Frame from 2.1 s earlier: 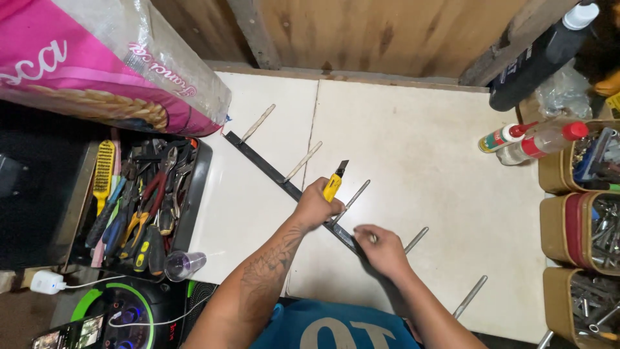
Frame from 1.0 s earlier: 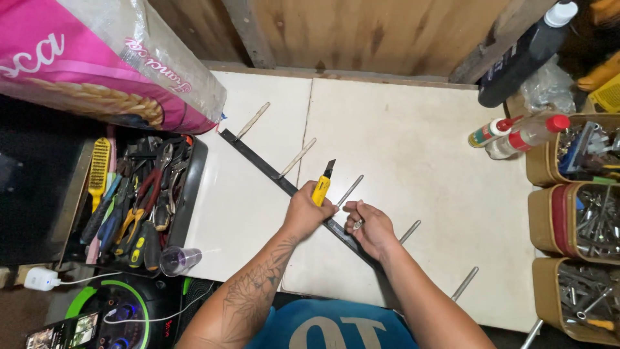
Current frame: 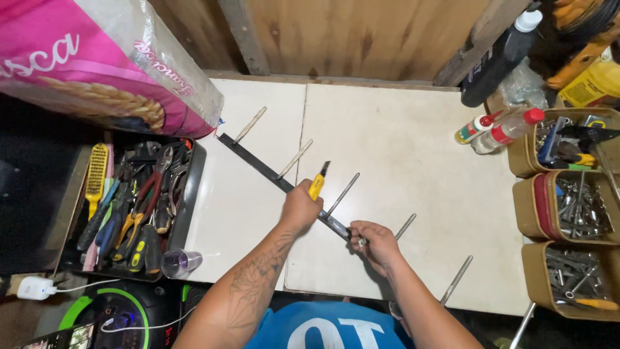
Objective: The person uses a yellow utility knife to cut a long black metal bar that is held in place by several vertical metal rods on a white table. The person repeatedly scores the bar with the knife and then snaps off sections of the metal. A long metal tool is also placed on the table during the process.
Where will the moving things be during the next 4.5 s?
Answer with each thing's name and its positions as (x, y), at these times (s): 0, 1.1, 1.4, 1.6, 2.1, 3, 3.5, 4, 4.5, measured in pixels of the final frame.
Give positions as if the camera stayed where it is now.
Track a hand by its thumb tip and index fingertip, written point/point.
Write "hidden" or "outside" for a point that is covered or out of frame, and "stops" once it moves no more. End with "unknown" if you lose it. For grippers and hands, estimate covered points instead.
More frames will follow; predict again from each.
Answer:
yellow utility knife: (317, 185) (333, 184) (316, 178) (306, 190) (301, 202) (307, 211) (313, 212) (301, 198) (292, 208)
left hand: (322, 201)/(317, 189) (329, 202)/(330, 188) (323, 195)/(318, 184) (309, 202)/(305, 193) (304, 214)/(300, 198) (294, 223)/(307, 210) (303, 223)/(312, 213) (301, 207)/(300, 198) (294, 218)/(291, 205)
right hand: (358, 230)/(352, 226) (364, 231)/(363, 230) (367, 215)/(357, 214) (347, 209)/(343, 202) (329, 207)/(330, 206) (347, 199)/(344, 190) (348, 211)/(344, 192) (346, 205)/(339, 192) (338, 212)/(329, 207)

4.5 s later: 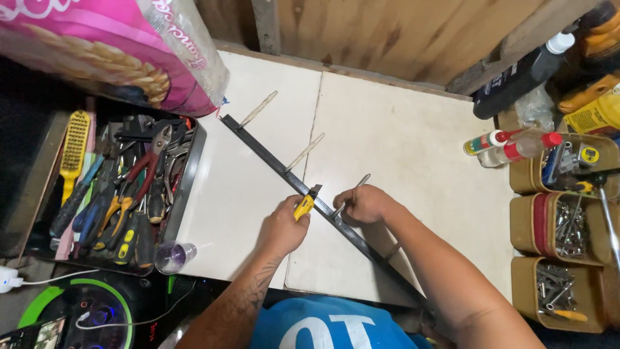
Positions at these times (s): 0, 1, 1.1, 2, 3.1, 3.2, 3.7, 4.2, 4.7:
left hand: (308, 217)/(303, 201) (320, 213)/(312, 192) stops
right hand: (347, 211)/(337, 205) (343, 196)/(339, 205) (345, 198)/(340, 204) (338, 204)/(350, 194) (342, 202)/(352, 196) (346, 204)/(352, 199) (332, 204)/(344, 199) (339, 201)/(347, 199) (339, 203)/(344, 203)

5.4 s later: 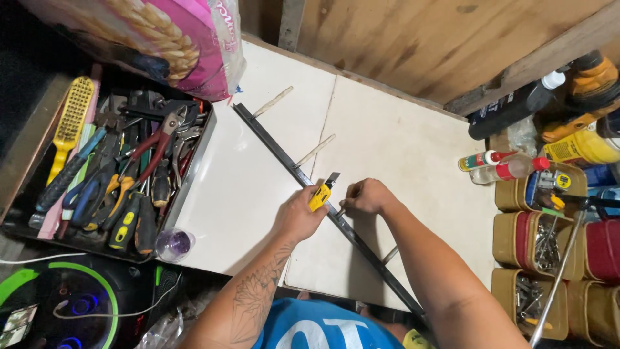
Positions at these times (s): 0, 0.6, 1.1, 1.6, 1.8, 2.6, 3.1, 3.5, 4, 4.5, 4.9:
right hand: (342, 203)/(348, 202) (343, 203)/(347, 200) (347, 199)/(352, 197) (355, 190)/(353, 199) (350, 200)/(355, 203) (368, 185)/(359, 182) (373, 183)/(367, 178) (373, 198)/(365, 179) (391, 174)/(375, 176) (380, 199)/(370, 182) (360, 196)/(362, 196)

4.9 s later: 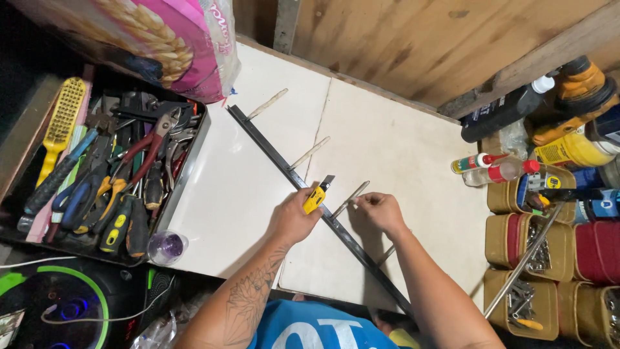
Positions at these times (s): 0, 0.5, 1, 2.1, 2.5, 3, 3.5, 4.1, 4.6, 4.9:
right hand: (354, 200)/(356, 200) (332, 209)/(345, 203) (344, 202)/(354, 203) (338, 205)/(343, 203) (340, 206)/(344, 204) (341, 203)/(345, 201) (343, 204)/(353, 201) (341, 204)/(343, 203) (342, 203)/(342, 201) (349, 204)/(346, 201)

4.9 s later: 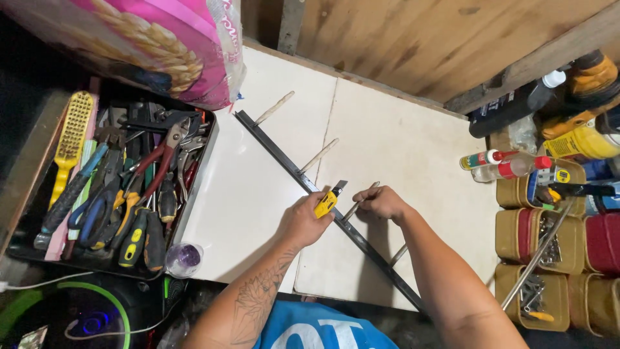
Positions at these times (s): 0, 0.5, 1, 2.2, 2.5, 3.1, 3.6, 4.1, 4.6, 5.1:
yellow utility knife: (326, 204) (327, 204) (327, 203) (361, 284) (342, 311) (281, 347) outside outside outside outside
left hand: (333, 216)/(324, 196) (333, 219)/(326, 198) (332, 217)/(325, 197) (372, 295)/(357, 279) (355, 323)/(338, 305) outside/(281, 341) outside outside outside outside
right hand: (359, 205)/(355, 201) (355, 212)/(355, 211) (373, 221)/(371, 215) (405, 249)/(414, 271) (397, 270)/(394, 272) (340, 300)/(340, 301) outside outside (379, 239)/(367, 231) (360, 233)/(346, 221)

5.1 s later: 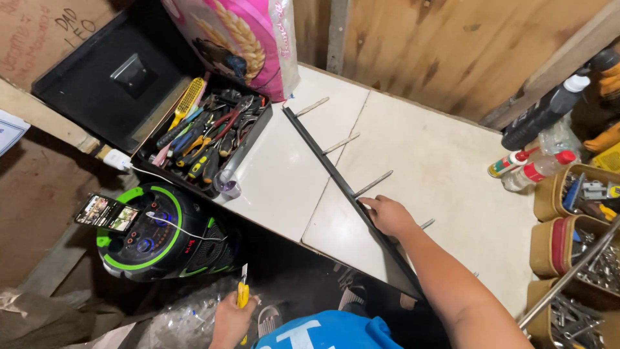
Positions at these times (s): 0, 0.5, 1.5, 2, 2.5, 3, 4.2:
yellow utility knife: (243, 293) (253, 286) (285, 249) (279, 252) (275, 250) (278, 270) (75, 325)
crumpled wad of whitish tape: hidden hidden (296, 253) (289, 257) (290, 258) (289, 270) (96, 321)
left hand: (255, 297)/(253, 303) (266, 289)/(256, 301) (298, 260)/(292, 253) (293, 259)/(289, 255) (290, 259)/(282, 253) (288, 282)/(282, 270) (90, 328)/(81, 331)
right hand: (370, 209)/(361, 200) (367, 205)/(366, 208) (307, 257)/(301, 254) (296, 266)/(292, 254) (297, 264)/(294, 252) (286, 269)/(288, 264) (292, 300)/(295, 293)

